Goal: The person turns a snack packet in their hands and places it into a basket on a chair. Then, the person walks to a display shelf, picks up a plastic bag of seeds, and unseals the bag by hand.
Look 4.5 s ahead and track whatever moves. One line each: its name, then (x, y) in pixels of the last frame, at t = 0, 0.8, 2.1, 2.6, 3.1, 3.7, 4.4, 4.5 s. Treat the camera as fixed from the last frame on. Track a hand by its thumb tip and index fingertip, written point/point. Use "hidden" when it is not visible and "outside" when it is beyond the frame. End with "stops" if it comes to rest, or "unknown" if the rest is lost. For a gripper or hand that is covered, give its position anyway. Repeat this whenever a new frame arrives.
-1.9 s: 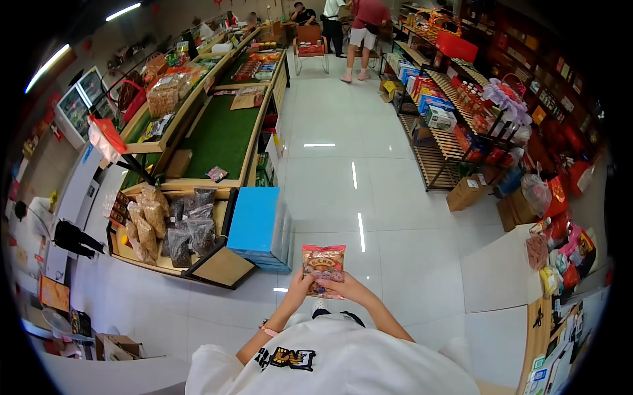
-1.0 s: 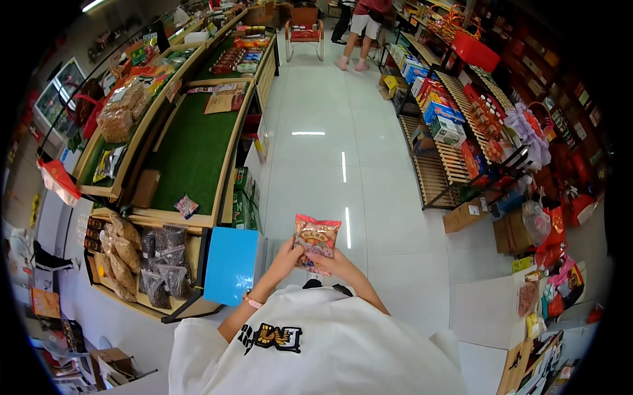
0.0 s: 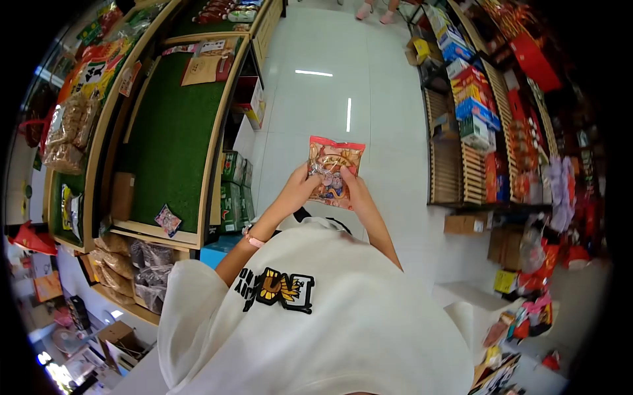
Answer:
orange-red snack packet: (333, 171) (348, 50) outside outside outside outside outside outside
left hand: (322, 172)/(328, 166) (337, 51)/(341, 50) outside outside outside outside outside outside
right hand: (347, 163)/(332, 171) (359, 43)/(344, 54) outside outside outside outside outside outside

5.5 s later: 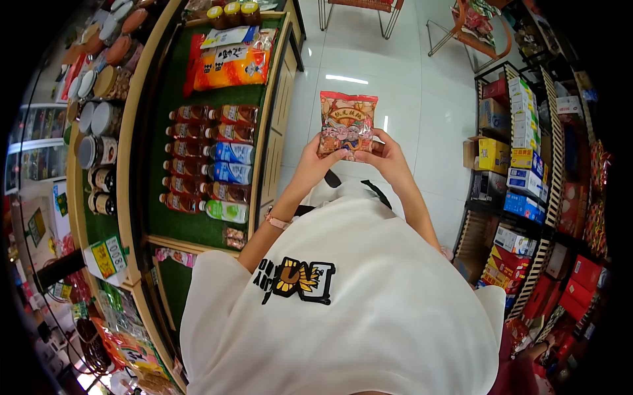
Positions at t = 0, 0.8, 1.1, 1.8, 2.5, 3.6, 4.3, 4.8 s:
orange-red snack packet: (347, 124) (338, 54) (361, 18) outside outside outside outside outside
left hand: (345, 150)/(340, 134) (339, 76)/(335, 66) (341, 23)/(346, 25) outside outside outside outside outside
right hand: (360, 151)/(362, 131) (353, 71)/(354, 58) (384, 7)/(378, 9) outside outside outside outside outside

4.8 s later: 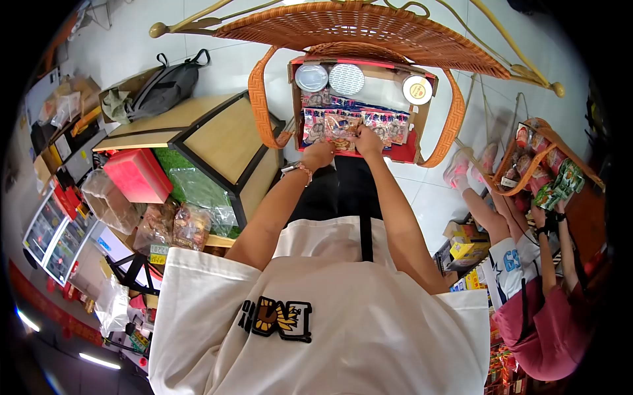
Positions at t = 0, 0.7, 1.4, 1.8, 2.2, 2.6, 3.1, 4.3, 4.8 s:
left hand: (332, 155)/(331, 151) (302, 193)/(303, 184) (323, 272)/(325, 267) (362, 273)/(363, 268) (368, 264)/(371, 260) (325, 290)/(327, 285) (341, 286)/(342, 281) (338, 309)/(339, 305) (331, 324)/(332, 319)
right hand: (349, 138)/(360, 134) (400, 119)/(397, 119) (323, 206)/(325, 201) (304, 228)/(304, 221) (291, 251)/(291, 245) (276, 273)/(277, 268) (283, 262)/(282, 258) (300, 302)/(300, 298) (291, 302)/(291, 297)

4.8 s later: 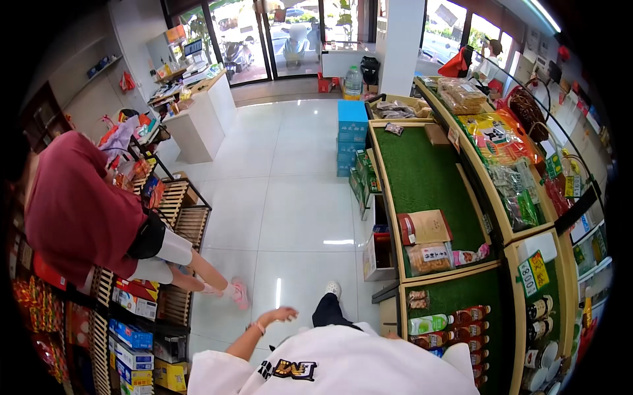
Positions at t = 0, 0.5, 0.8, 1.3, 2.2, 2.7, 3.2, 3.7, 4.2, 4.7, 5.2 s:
pink and navy snack bag: (394, 128) (394, 128) (394, 128) (394, 128) (394, 128) (393, 128) (377, 132) (340, 113) (311, 93) (311, 80) (316, 68)
left hand: (297, 311)/(297, 313) (354, 165)/(339, 125) (387, 181)/(401, 164) (341, 108)/(339, 85) (347, 79)/(352, 89) (374, 114)/(374, 115) (367, 127)/(366, 133) (338, 108)/(339, 113) (307, 92)/(307, 94) (307, 78)/(307, 80) (314, 62)/(314, 66)
right hand: (383, 333)/(382, 333) (371, 233)/(370, 231) (330, 159)/(332, 143) (296, 141)/(294, 127) (356, 116)/(354, 115) (395, 129)/(404, 132) (380, 131)/(378, 135) (345, 108)/(346, 113) (314, 87)/(313, 93) (313, 78)/(310, 82) (317, 69)/(317, 73)

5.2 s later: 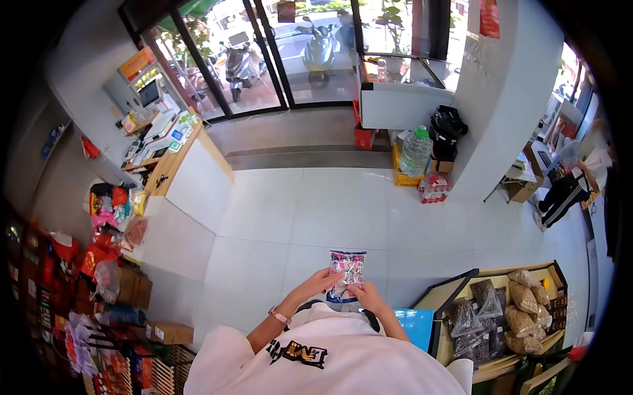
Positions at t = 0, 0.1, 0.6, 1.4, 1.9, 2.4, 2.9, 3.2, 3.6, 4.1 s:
pink and navy snack bag: (345, 276) (348, 273) (361, 220) (359, 143) (375, 106) (396, 105) (386, 105) (378, 113) (361, 139) (336, 166)
left hand: (341, 274)/(341, 280) (350, 267)/(347, 277) (362, 214)/(353, 225) (358, 145)/(356, 151) (373, 106)/(370, 108) (398, 106)/(389, 108) (388, 109)/(385, 113) (379, 117)/(378, 121) (363, 146)/(366, 152) (340, 170)/(342, 178)
right hand: (348, 287)/(348, 291) (351, 285)/(351, 290) (370, 222)/(363, 225) (366, 144)/(360, 146) (378, 113)/(376, 113) (400, 114)/(399, 117) (392, 112)/(390, 113) (377, 117)/(377, 122) (358, 144)/(360, 149) (333, 172)/(333, 176)

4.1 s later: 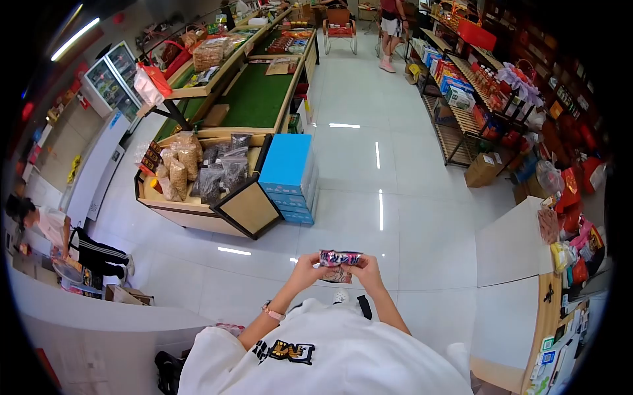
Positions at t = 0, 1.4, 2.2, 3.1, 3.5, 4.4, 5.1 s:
pink and navy snack bag: (339, 266) (319, 132) (354, 80) (330, 53) (338, 54) (346, 39) (344, 24)
left hand: (334, 269)/(333, 261) (319, 122)/(317, 121) (347, 73)/(347, 78) (328, 52)/(326, 53) (337, 52)/(334, 53) (344, 37)/(344, 40) (343, 23)/(344, 25)
right hand: (343, 266)/(344, 262) (320, 142)/(329, 147) (359, 76)/(359, 78) (335, 49)/(335, 52) (341, 51)/(341, 53) (348, 36)/(348, 38) (347, 23)/(345, 26)

